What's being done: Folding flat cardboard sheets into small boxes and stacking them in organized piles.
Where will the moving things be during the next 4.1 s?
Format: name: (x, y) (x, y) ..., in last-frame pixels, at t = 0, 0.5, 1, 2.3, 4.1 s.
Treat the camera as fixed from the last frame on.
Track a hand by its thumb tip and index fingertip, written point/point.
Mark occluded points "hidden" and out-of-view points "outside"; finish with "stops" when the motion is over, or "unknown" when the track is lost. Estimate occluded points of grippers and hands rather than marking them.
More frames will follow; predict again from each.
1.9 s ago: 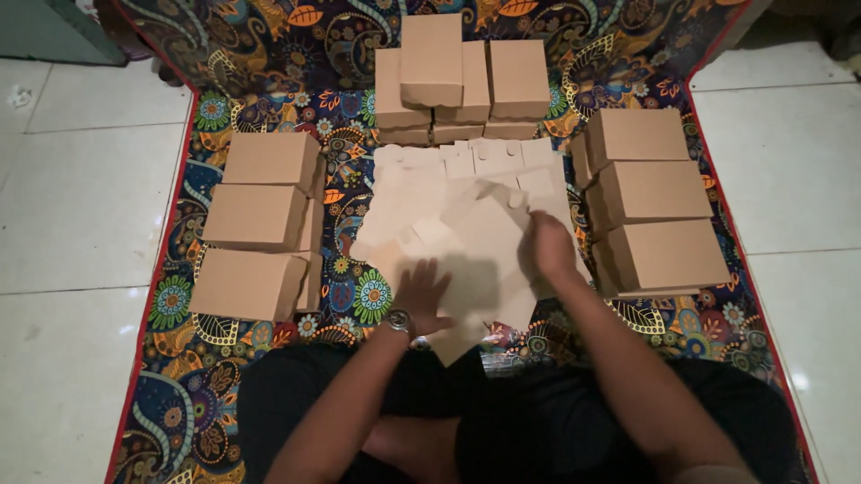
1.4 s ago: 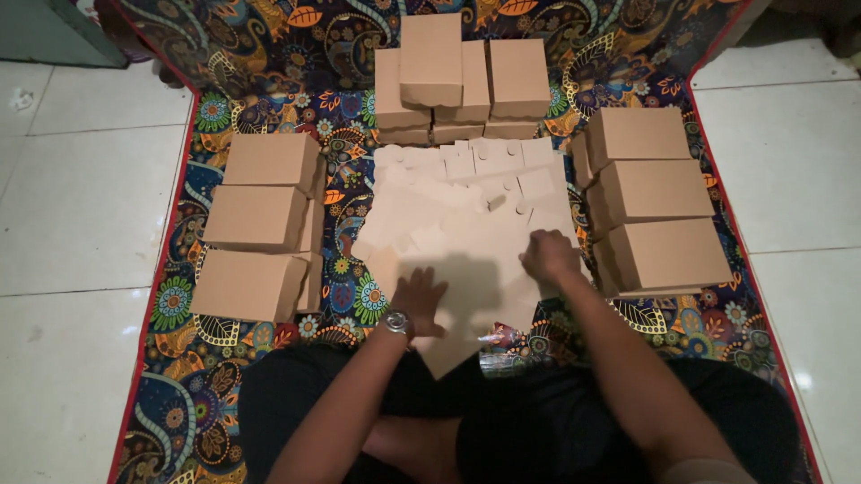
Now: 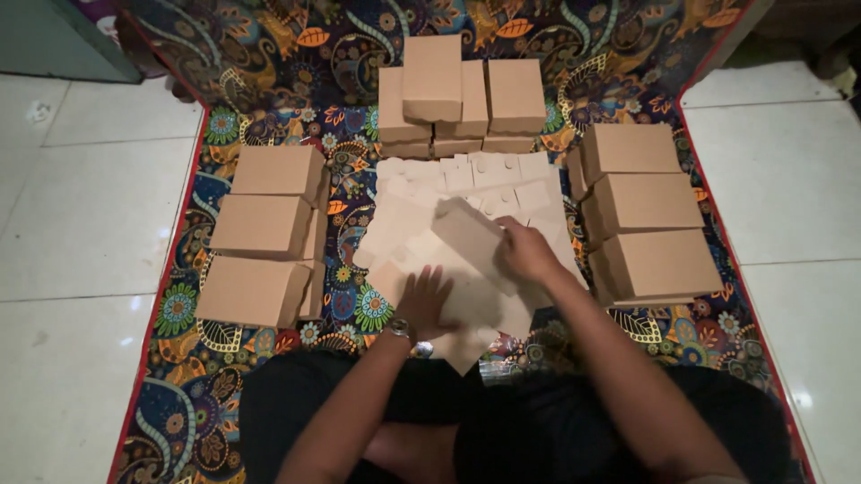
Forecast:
brown cardboard box blank: (457, 282) (438, 297) (434, 297) (468, 265) (464, 260)
left hand: (459, 321)/(449, 276) (406, 247)/(421, 236) (393, 256)/(408, 251) (415, 298)/(399, 286) (420, 246)/(391, 224)
right hand: (501, 250)/(490, 229) (463, 235)/(453, 239) (479, 272)/(463, 254) (507, 292)/(523, 298) (529, 216)/(529, 216)

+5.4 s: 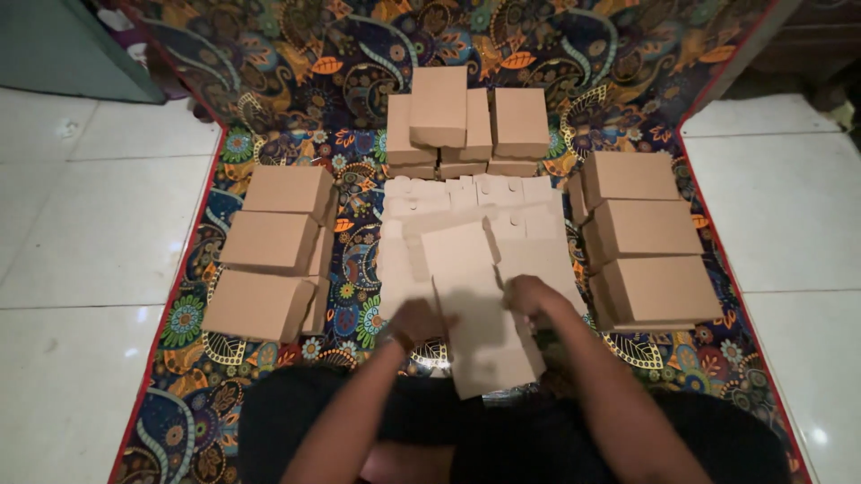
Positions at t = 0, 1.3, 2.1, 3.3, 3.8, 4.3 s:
brown cardboard box blank: (474, 298) (480, 269) (474, 262) stops
left hand: (462, 316)/(431, 315) (434, 307)/(427, 300) (446, 317)/(437, 300) stops
right hand: (503, 311)/(512, 304) (445, 358)/(450, 358) (461, 321)/(454, 330) (467, 308)/(456, 321) (466, 316)/(458, 322) (455, 315)/(452, 323)

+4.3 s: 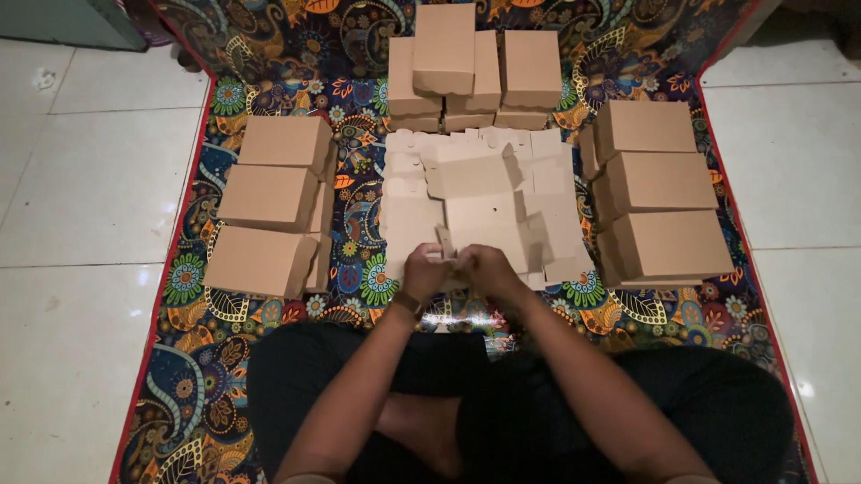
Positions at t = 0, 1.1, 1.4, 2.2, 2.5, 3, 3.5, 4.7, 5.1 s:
brown cardboard box blank: (480, 210) (476, 215) (464, 210) (442, 211) stops
left hand: (456, 265)/(445, 247) (471, 259)/(452, 270) (426, 251)/(418, 218) (464, 253)/(461, 259) (461, 252)/(459, 260) (463, 262)/(465, 250) (464, 259)/(464, 249) (471, 264)/(474, 252) (467, 255)/(465, 241)
right hand: (459, 263)/(456, 271) (458, 284)/(459, 277) (498, 239)/(508, 219) (487, 257)/(490, 250) (475, 260)/(477, 253) (472, 260)/(476, 249) (471, 260)/(477, 250) (475, 266)/(475, 259) (476, 261)/(477, 262)

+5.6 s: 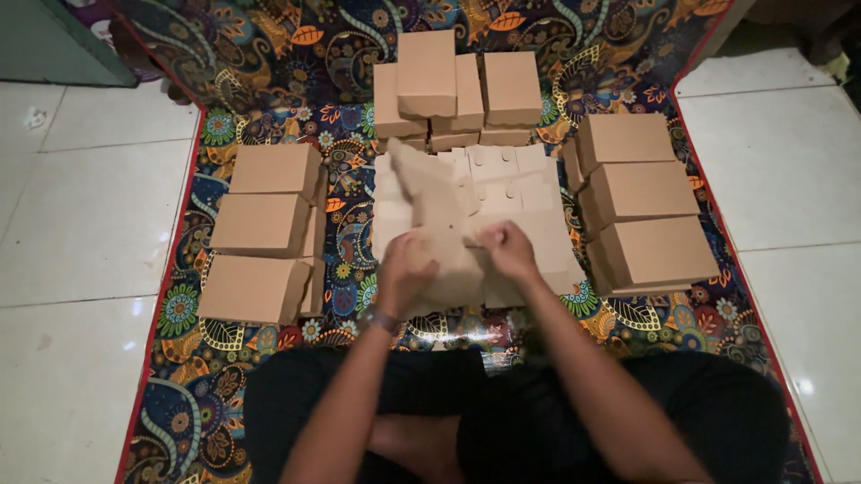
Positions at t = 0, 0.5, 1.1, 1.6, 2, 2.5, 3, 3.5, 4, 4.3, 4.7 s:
brown cardboard box blank: (441, 229) (473, 227) (456, 228) (452, 228) (462, 225) (469, 228) (418, 222) (425, 233) (397, 255) (399, 243) (409, 241)
left hand: (441, 256)/(421, 237) (467, 260)/(465, 253) (442, 251)/(441, 256) (441, 253)/(441, 259) (448, 252)/(435, 251) (450, 257)/(447, 258) (398, 247)/(400, 248) (425, 238)/(393, 236) (401, 241)/(395, 236) (438, 251)/(442, 240) (436, 256)/(436, 240)
right hand: (478, 237)/(489, 243) (491, 224)/(496, 218) (454, 256)/(453, 254) (452, 257)/(448, 257) (451, 251)/(448, 241) (454, 261)/(447, 264) (477, 231)/(489, 218) (469, 245)/(474, 241) (443, 270)/(439, 256) (451, 247)/(453, 249) (452, 251)/(460, 255)

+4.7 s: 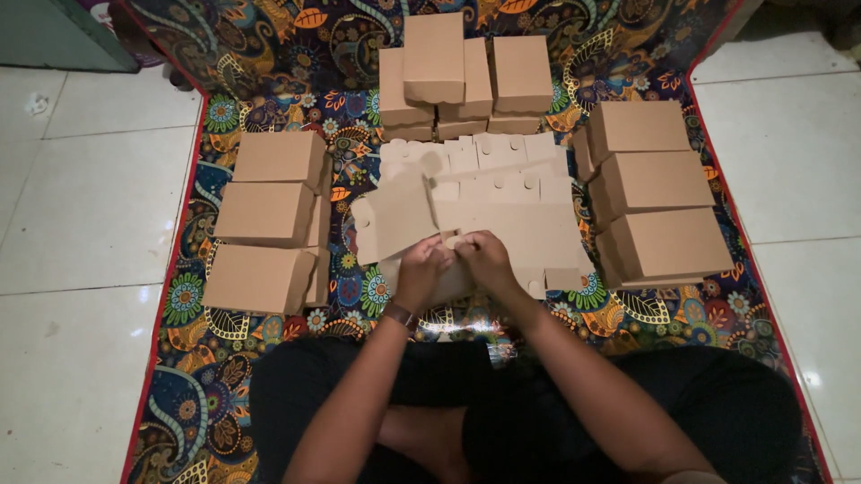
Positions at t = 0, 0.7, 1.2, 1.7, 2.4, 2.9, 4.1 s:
brown cardboard box blank: (410, 235) (407, 238) (415, 241) (417, 251) (444, 253) (457, 262) (460, 256)
left hand: (437, 250)/(438, 234) (444, 255)/(441, 239) (439, 255)/(440, 238) (454, 268)/(462, 263) (421, 236)/(421, 225) (422, 235)/(426, 229) (421, 233)/(428, 235)
right hand: (454, 245)/(462, 249) (451, 252)/(456, 257) (460, 250)/(455, 250) (463, 254)/(465, 263) (453, 220)/(467, 235) (457, 232)/(457, 226) (440, 235)/(438, 241)

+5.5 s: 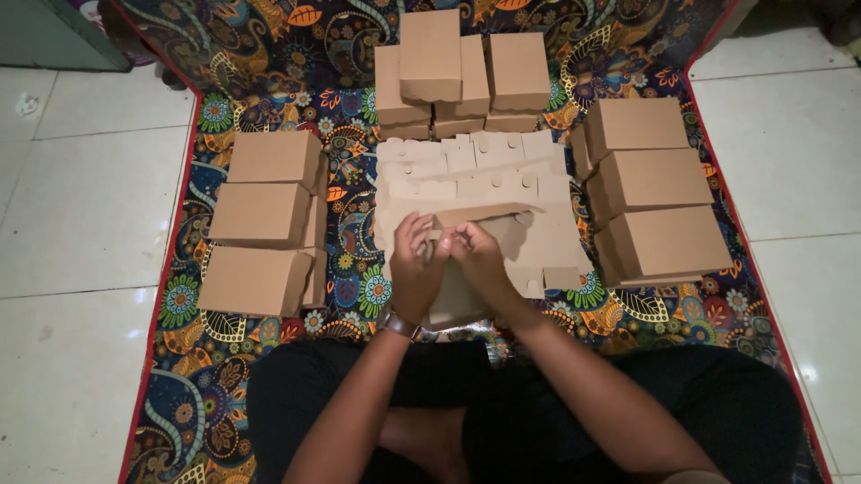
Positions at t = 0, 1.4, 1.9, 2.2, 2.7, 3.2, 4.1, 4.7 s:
brown cardboard box blank: (468, 255) (438, 252) (412, 249) (411, 249) (417, 246) (418, 246) (417, 249) (427, 244)
left hand: (448, 236)/(419, 213) (406, 220)/(377, 212) (444, 239)/(428, 232) (434, 234)/(437, 231) (438, 240)/(442, 226) (434, 237)/(437, 224) (431, 232)/(436, 224) (464, 248)/(466, 235)
right hand: (447, 238)/(448, 234) (477, 224)/(479, 233) (458, 233)/(451, 231) (452, 234)/(453, 229) (451, 232)/(449, 230) (451, 232)/(449, 229) (452, 233)/(449, 229) (455, 232)/(464, 232)

